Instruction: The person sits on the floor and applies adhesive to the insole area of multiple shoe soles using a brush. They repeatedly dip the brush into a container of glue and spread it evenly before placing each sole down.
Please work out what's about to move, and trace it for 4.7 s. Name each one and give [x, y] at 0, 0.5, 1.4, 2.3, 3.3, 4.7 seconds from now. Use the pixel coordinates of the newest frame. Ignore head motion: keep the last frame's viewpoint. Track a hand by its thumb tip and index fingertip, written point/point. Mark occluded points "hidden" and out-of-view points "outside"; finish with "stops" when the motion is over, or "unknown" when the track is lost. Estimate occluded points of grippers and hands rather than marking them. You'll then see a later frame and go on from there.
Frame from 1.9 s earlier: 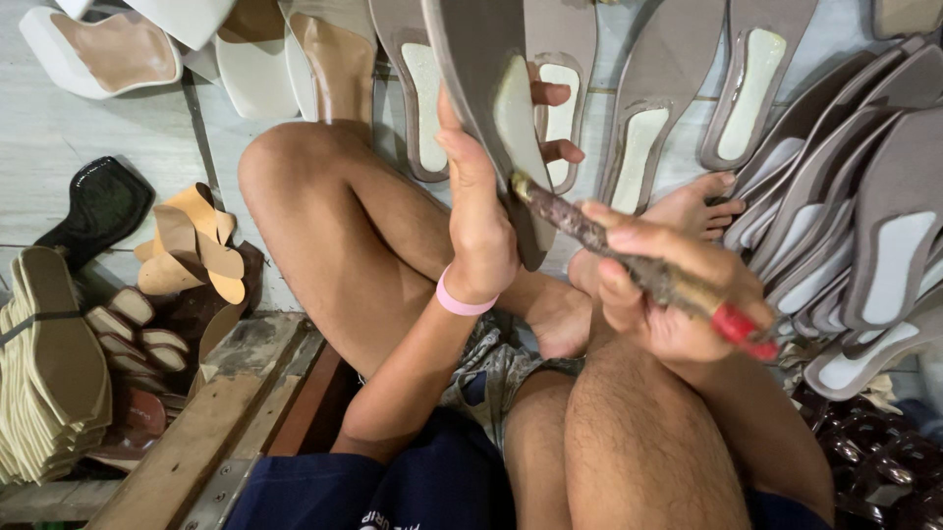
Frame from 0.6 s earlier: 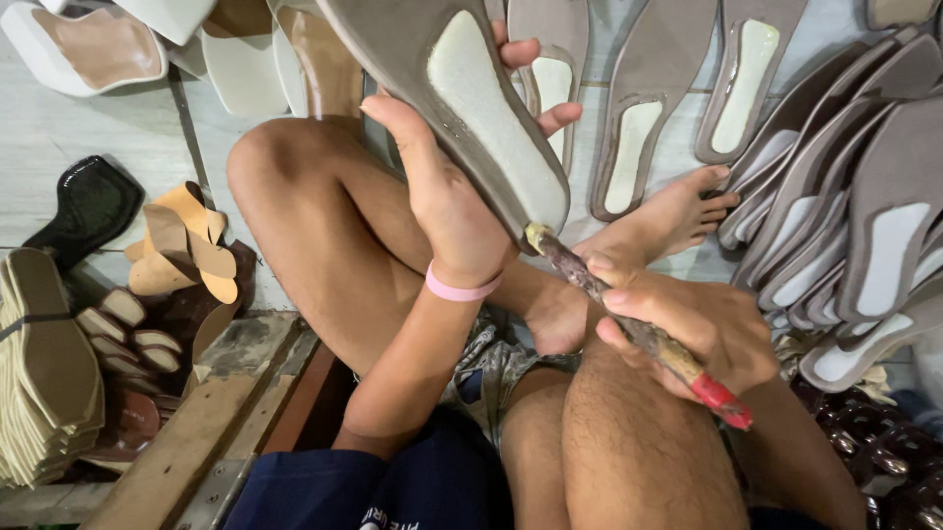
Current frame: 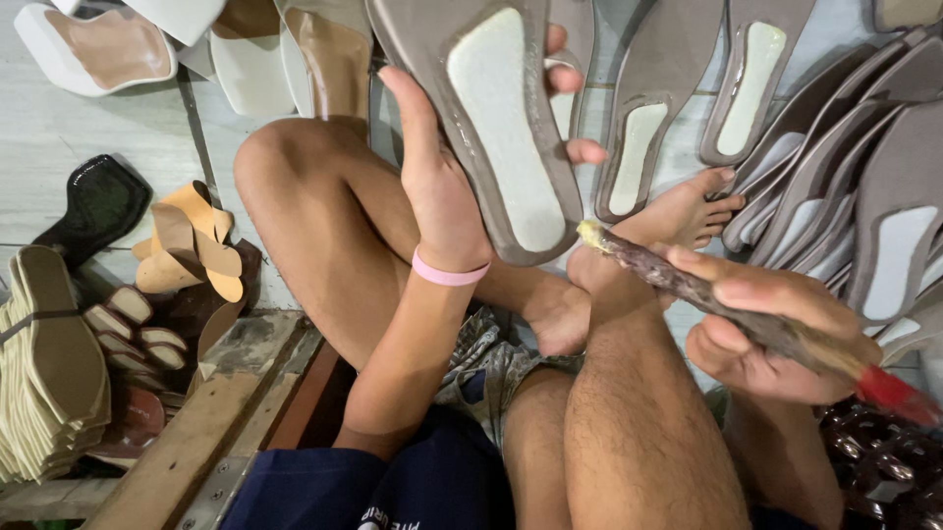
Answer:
glue brush with red-tipped handle: [759, 321] [759, 281] [838, 177] [811, 181] [713, 205] [652, 313]
taupe sole with white insert: [479, 88] [524, 86] [590, 112] [587, 123] [531, 99] [520, 91]
left hand: [376, 75]/[517, 34] [446, 120]/[566, 78] [487, 131]/[599, 130] [481, 111]/[626, 133] [427, 94]/[585, 94] [415, 86]/[561, 66]
right hand: [701, 349]/[714, 299] [689, 266]/[716, 235] [787, 187]/[785, 131] [781, 203]/[793, 149] [677, 206]/[692, 167] [628, 308]/[655, 284]

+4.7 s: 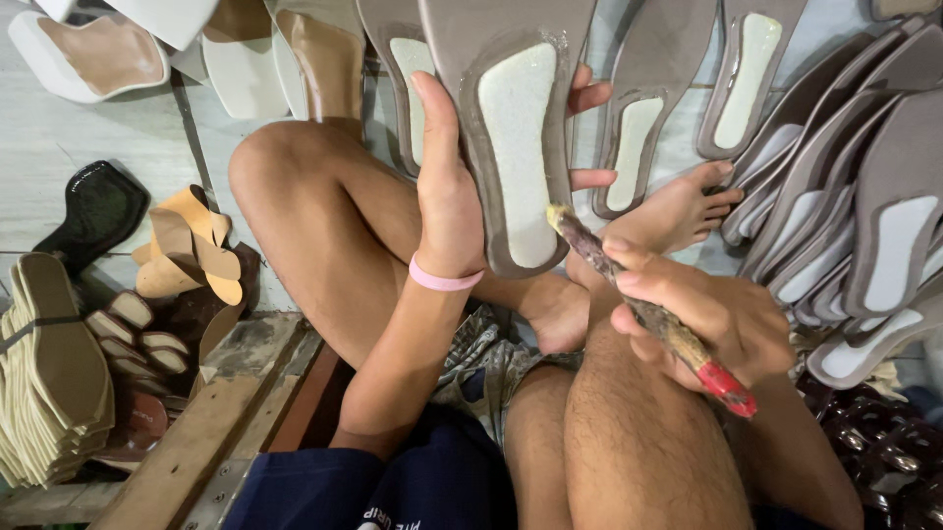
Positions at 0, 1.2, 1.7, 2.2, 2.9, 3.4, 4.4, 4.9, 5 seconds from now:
glue brush with red-tipped handle: [648, 309] hidden hidden hidden [634, 302] [670, 306] [607, 361] [670, 332] [707, 341]
taupe sole with white insert: [511, 88] [475, 90] [484, 97] [466, 95] [404, 75] [432, 91] [456, 72] [454, 74] [463, 79]
left hand: [406, 86]/[552, 62] [408, 104]/[504, 67] [423, 111]/[506, 72] [415, 120]/[458, 59] [378, 146]/[400, 67] [363, 119]/[449, 56] [393, 120]/[450, 52] [376, 109]/[465, 42] [384, 101]/[482, 43]

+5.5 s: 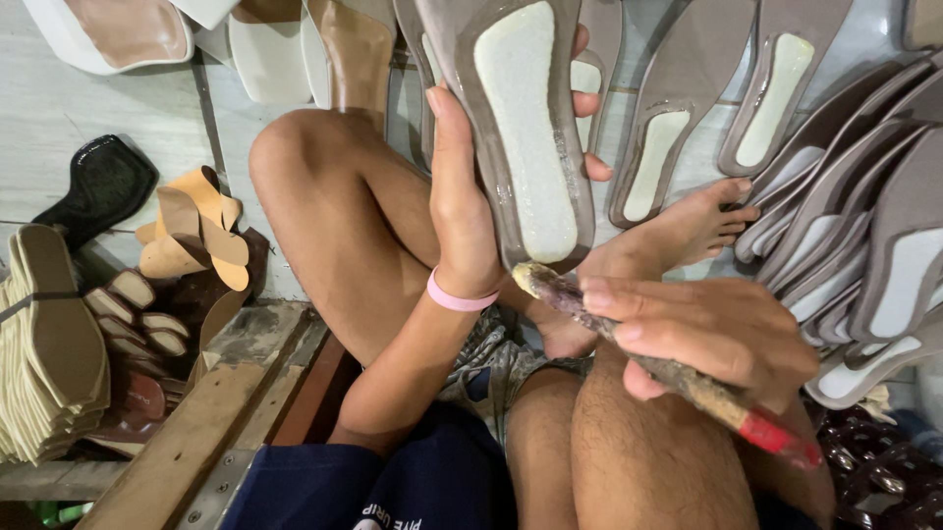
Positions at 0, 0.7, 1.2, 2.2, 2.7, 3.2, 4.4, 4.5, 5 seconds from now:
glue brush with red-tipped handle: [663, 361] [683, 393] [770, 295] [767, 338] [616, 367] [723, 292] [617, 338] [611, 380] [653, 361]
taupe sole with white insert: [511, 77] [540, 81] [608, 105] [613, 108] [596, 105] [608, 107] [599, 111] [589, 106] [550, 101]
left hand: [426, 93]/[541, 41] [453, 78]/[566, 42] [517, 123]/[572, 69] [525, 120]/[586, 77] [519, 117]/[568, 68] [533, 118]/[584, 74] [518, 118]/[569, 76] [509, 116]/[560, 67] [500, 133]/[525, 74]
right hand: [622, 380]/[631, 332] [638, 382]/[656, 340] [686, 305]/[647, 247] [692, 332]/[688, 282] [602, 373]/[607, 336] [669, 271]/[696, 234] [583, 342]/[609, 301] [598, 380]/[607, 341] [612, 357]/[637, 315]

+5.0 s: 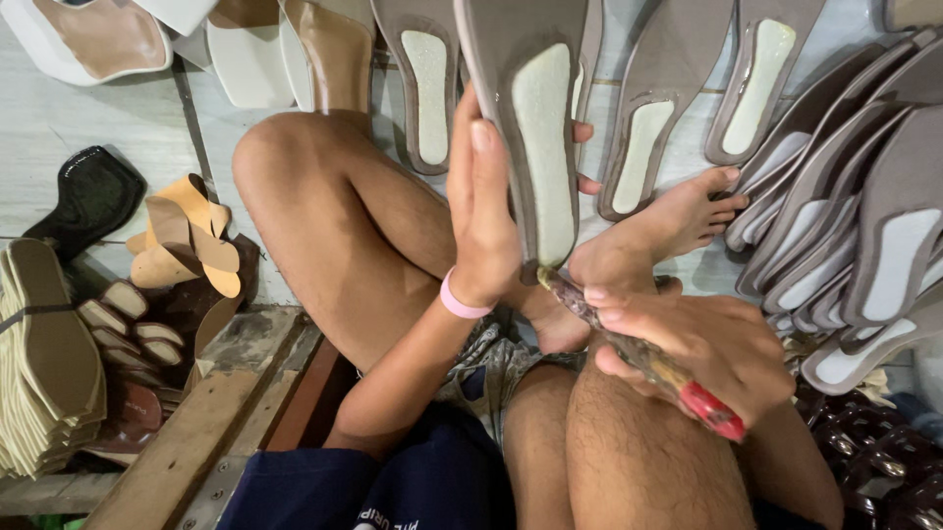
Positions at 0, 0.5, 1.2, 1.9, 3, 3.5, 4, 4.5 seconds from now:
glue brush with red-tipped handle: [641, 353] [643, 344] [667, 384] [717, 379] [796, 179] [837, 192] [806, 204] [778, 236]
taupe sole with white insert: [530, 96] [496, 94] [523, 93] [562, 101] [618, 117] [609, 116] stops
left hand: [480, 130]/[505, 70] [458, 145]/[483, 81] [440, 96]/[547, 61] [471, 114]/[548, 79] [529, 146]/[569, 85] [519, 141]/[567, 90] [521, 146]/[571, 94] [535, 147]/[583, 102]
right hand: [600, 351]/[623, 308] [604, 337]/[634, 309] [632, 386]/[647, 357] [633, 358]/[653, 328] [758, 201]/[769, 146] [764, 214]/[787, 159] [757, 212]/[783, 168] [755, 243]/[755, 207]

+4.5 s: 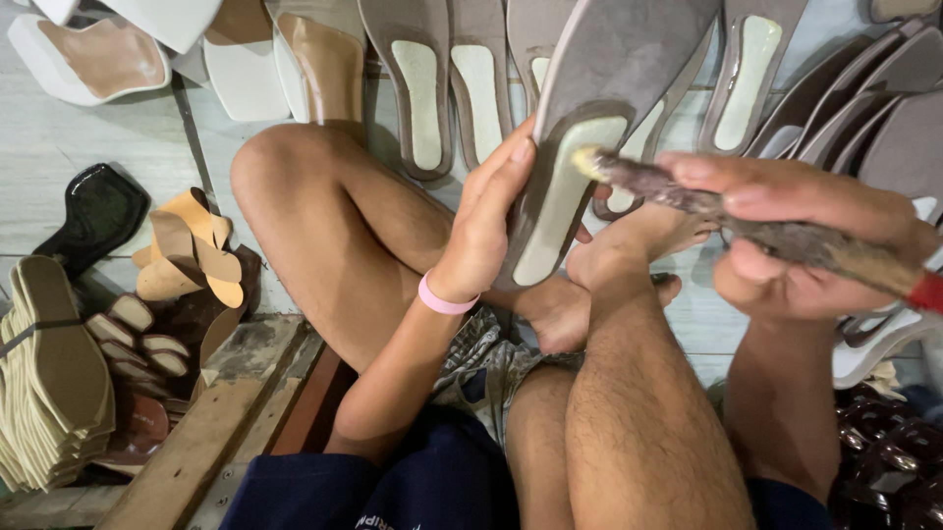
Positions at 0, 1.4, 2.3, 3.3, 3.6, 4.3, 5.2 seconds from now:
glue brush with red-tipped handle: [766, 228] [772, 213] [811, 273] [809, 330] [852, 286] [839, 280] [673, 173]
taupe sole with white insert: [597, 118] [556, 132] [538, 128] [730, 40] [719, 42] stops
taupe sole with white insert: [908, 177] [908, 177] [908, 177] [908, 177] [913, 209] [817, 231] [515, 91]
left hand: [523, 149]/[571, 103] [525, 142]/[522, 113] [503, 133]/[505, 104] [706, 83]/[699, 21] [581, 153]/[584, 122] [584, 176]/[594, 154] [520, 109]/[522, 72]
right hand: [744, 236]/[742, 200] [828, 241]/[805, 206] [844, 297]/[834, 265] [844, 346]/[840, 310] [827, 259]/[868, 277] [784, 274]/[807, 280] [637, 171]/[650, 170]

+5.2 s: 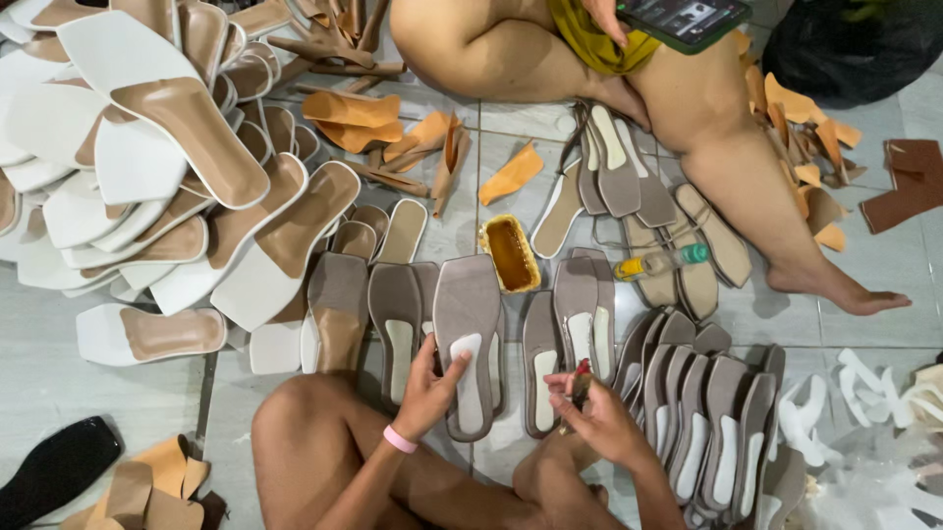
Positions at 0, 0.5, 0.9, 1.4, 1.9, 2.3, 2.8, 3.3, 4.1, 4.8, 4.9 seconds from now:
glue brush with red-tipped handle: [575, 395] [572, 357] [568, 347] [581, 332] [584, 277] [535, 255] [522, 257] [552, 250] [677, 286] [612, 403] [606, 404]
taupe sole with white insert: [467, 344] [468, 345] [468, 347] [469, 347] [464, 339] [446, 330] [445, 329] [445, 327] [449, 323] [504, 313] [508, 313]
left hand: [467, 356]/[465, 333] [473, 353]/[465, 327] [472, 351]/[464, 321] [472, 349]/[467, 323] [469, 347]/[459, 321] [419, 323]/[448, 314] [408, 322]/[447, 312] [408, 320]/[451, 311] [408, 325]/[463, 319] [483, 360]/[492, 311] [488, 366]/[491, 312]
right hand: [551, 394]/[559, 394] [560, 357]/[554, 351] [552, 351]/[556, 356] [575, 339]/[573, 336] [577, 286]/[577, 276] [525, 253]/[525, 241] [508, 253]/[511, 240] [540, 241]/[545, 231] [672, 293]/[676, 276] [587, 403]/[601, 385] [584, 407]/[600, 386]

